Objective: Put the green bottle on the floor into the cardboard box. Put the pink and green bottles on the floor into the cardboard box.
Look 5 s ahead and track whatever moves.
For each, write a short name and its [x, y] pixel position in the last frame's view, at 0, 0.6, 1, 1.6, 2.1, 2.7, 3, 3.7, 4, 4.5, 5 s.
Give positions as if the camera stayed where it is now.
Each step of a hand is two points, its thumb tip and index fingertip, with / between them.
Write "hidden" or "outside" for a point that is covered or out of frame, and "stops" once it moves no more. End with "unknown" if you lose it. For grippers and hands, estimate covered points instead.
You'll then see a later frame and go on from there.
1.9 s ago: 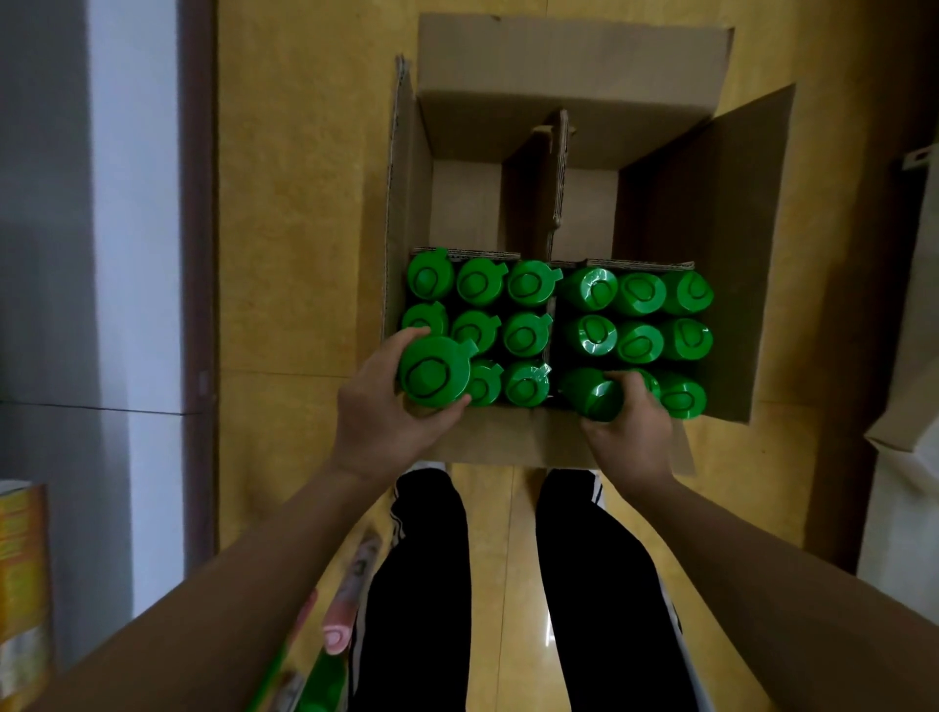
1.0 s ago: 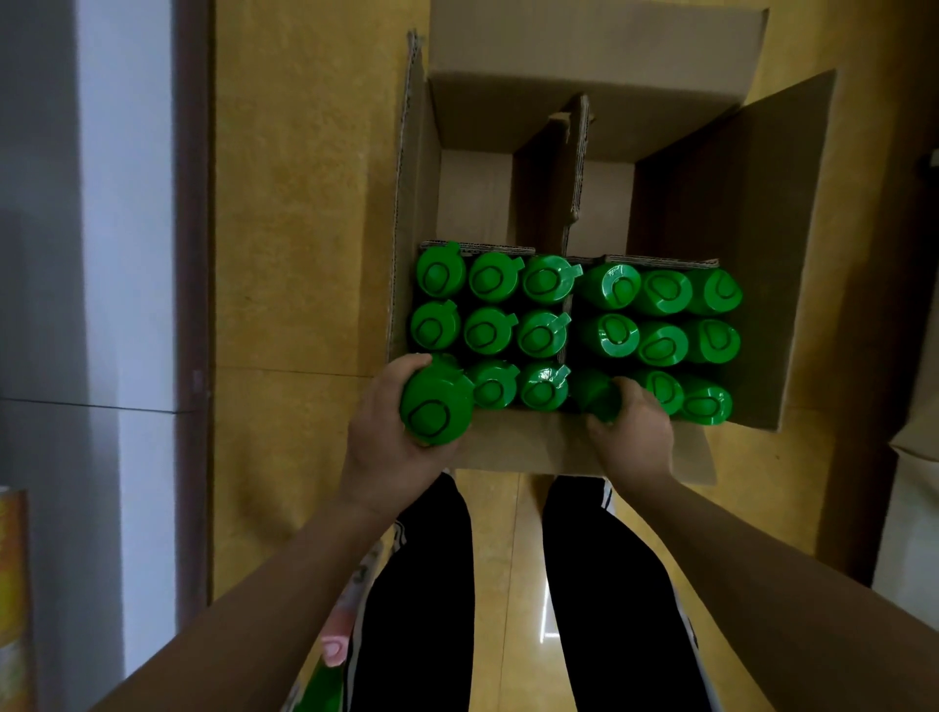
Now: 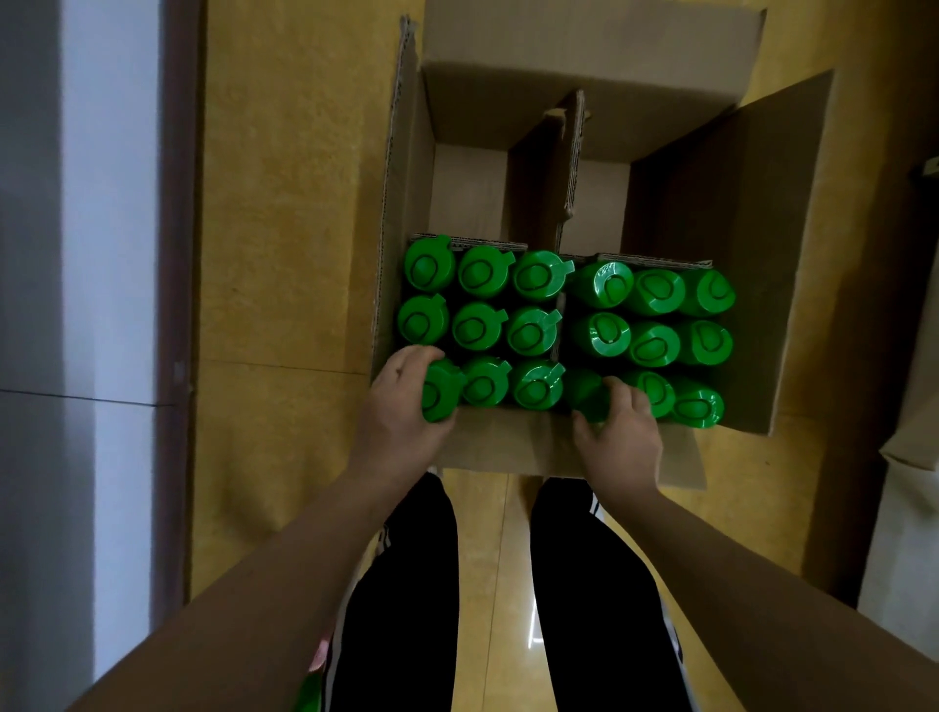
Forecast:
green spray can: [439, 389] [425, 376] [430, 373] [503, 433] hidden hidden hidden hidden hidden hidden hidden
left hand: [452, 411]/[437, 354] [436, 390]/[409, 357] [436, 388]/[417, 368] [568, 337]/[533, 220] unknown
right hand: [576, 414]/[609, 380] [580, 411]/[609, 381] [584, 402]/[620, 363] [653, 391]/[715, 313] unknown

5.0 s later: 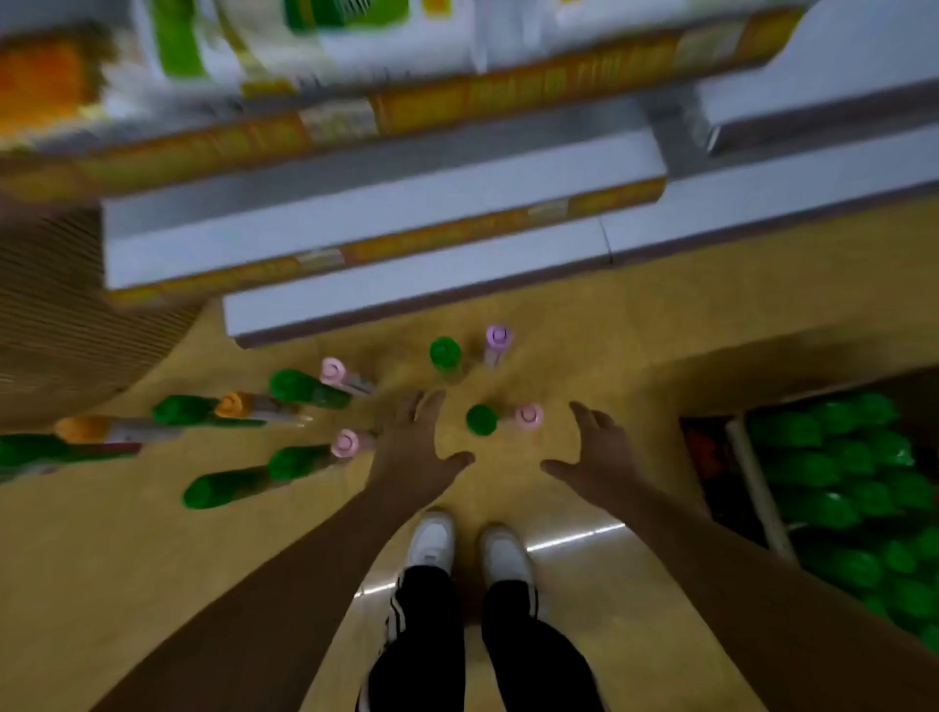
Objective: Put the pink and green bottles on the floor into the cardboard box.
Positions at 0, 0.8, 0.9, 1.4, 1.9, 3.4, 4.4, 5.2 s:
green spray can with pink label: [481, 420] [482, 414] [490, 411] outside hidden hidden outside [905, 484]
pink-capped spray can: [527, 417] [537, 419] [548, 421] outside hidden hidden outside outside
left hand: [473, 452]/[434, 389] [497, 436]/[482, 398] [504, 435]/[491, 393] outside/[916, 176] unknown
right hand: [538, 463]/[576, 401] [518, 430]/[534, 411] [528, 433]/[545, 412] outside unknown

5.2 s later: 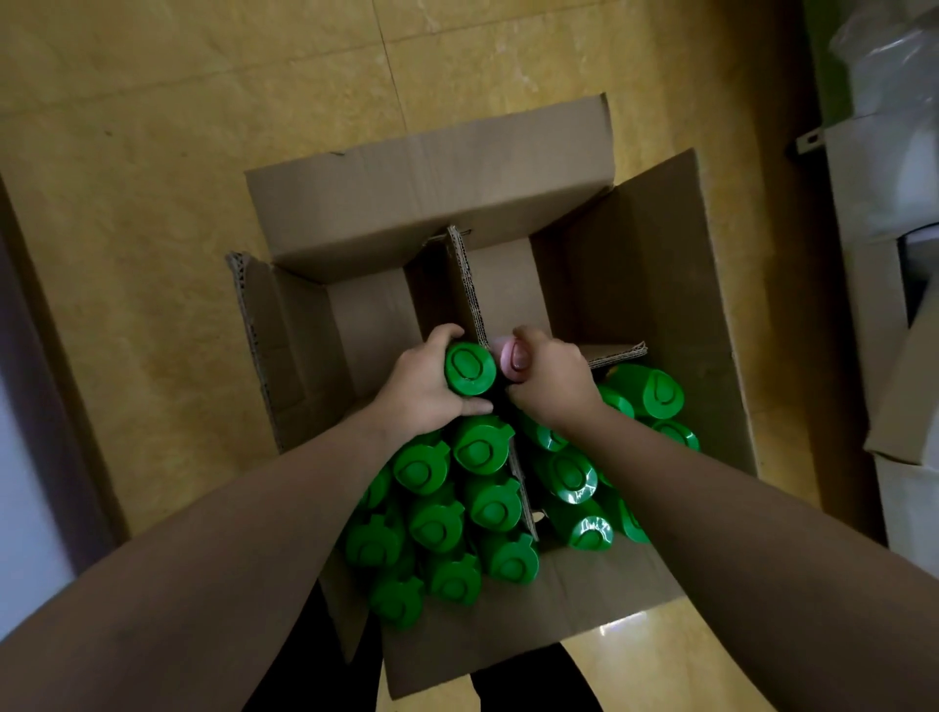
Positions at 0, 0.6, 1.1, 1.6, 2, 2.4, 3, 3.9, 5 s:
left hand: [489, 410]/[462, 333] [494, 124]/outside unknown
right hand: [516, 390]/[515, 345] [677, 271]/[695, 105] unknown

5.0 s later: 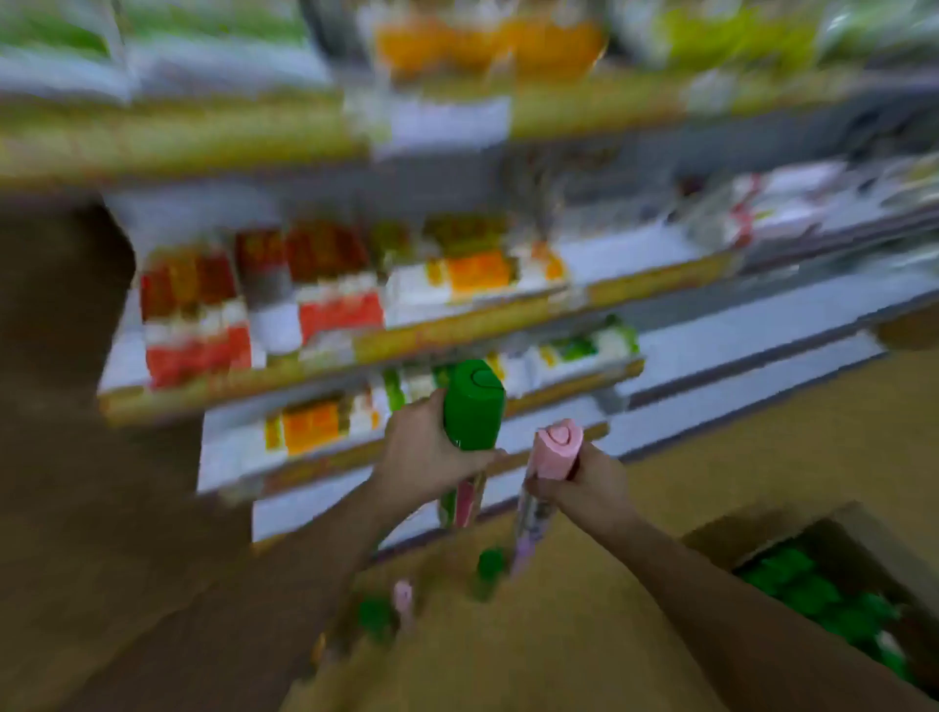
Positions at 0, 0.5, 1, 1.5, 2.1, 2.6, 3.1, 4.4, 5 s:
green spray can with pink label: [469, 437] hidden hidden outside outside [888, 547] [832, 583] outside hidden
pink-capped spray can: [546, 477] outside hidden outside outside outside [927, 675] outside hidden
left hand: [507, 456]/[470, 407] outside outside outside outside [897, 577]/[884, 543] [847, 601]/[847, 581] outside outside
right hand: [528, 486]/[545, 466] outside outside outside outside outside [911, 673]/[929, 672] outside outside

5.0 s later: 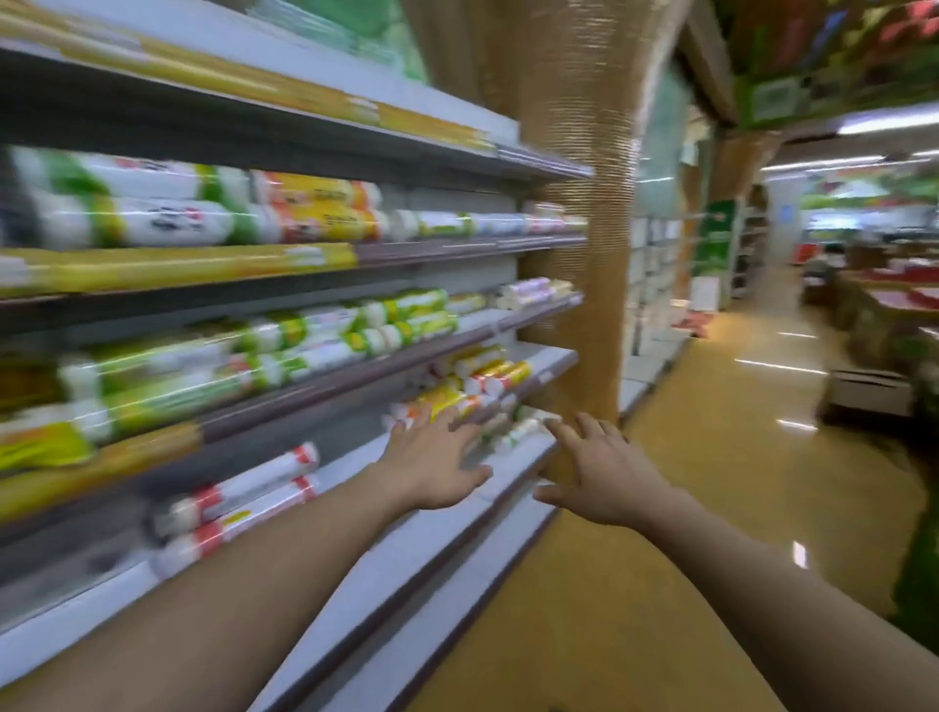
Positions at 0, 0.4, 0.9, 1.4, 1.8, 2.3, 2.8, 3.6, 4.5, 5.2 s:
left hand: [491, 465]/[487, 413] [78, 641]/[90, 554] unknown
right hand: [529, 486]/[546, 415] [128, 657]/[190, 517] unknown

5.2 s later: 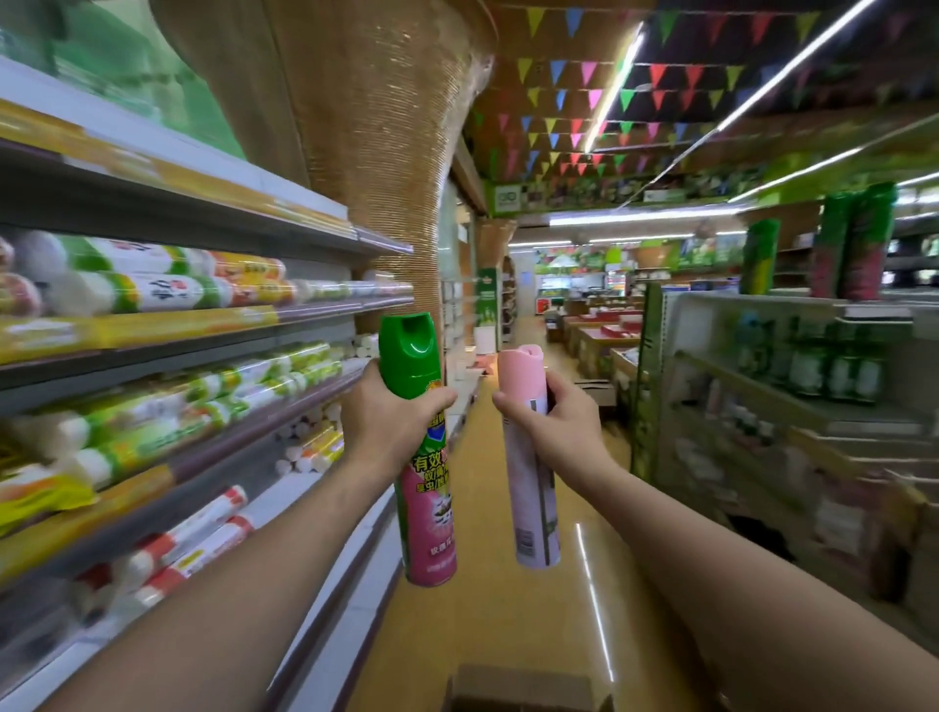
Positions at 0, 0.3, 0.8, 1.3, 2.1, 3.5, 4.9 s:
green spray can with pink label: [420, 449] [441, 437] [473, 446] [487, 495] [464, 696] outside hidden
pink-capped spray can: [528, 457] [530, 438] [543, 450] [554, 505] outside outside hidden
left hand: [453, 390]/[419, 379] [471, 392]/[451, 387] [500, 418]/[487, 408] [507, 486]/[491, 474] outside/[468, 688] outside [426, 401]/[423, 382]
right hand: [495, 393]/[515, 387] [509, 385]/[526, 383] [527, 409]/[543, 408] [540, 486]/[555, 479] outside/[591, 711] outside [452, 408]/[449, 383]

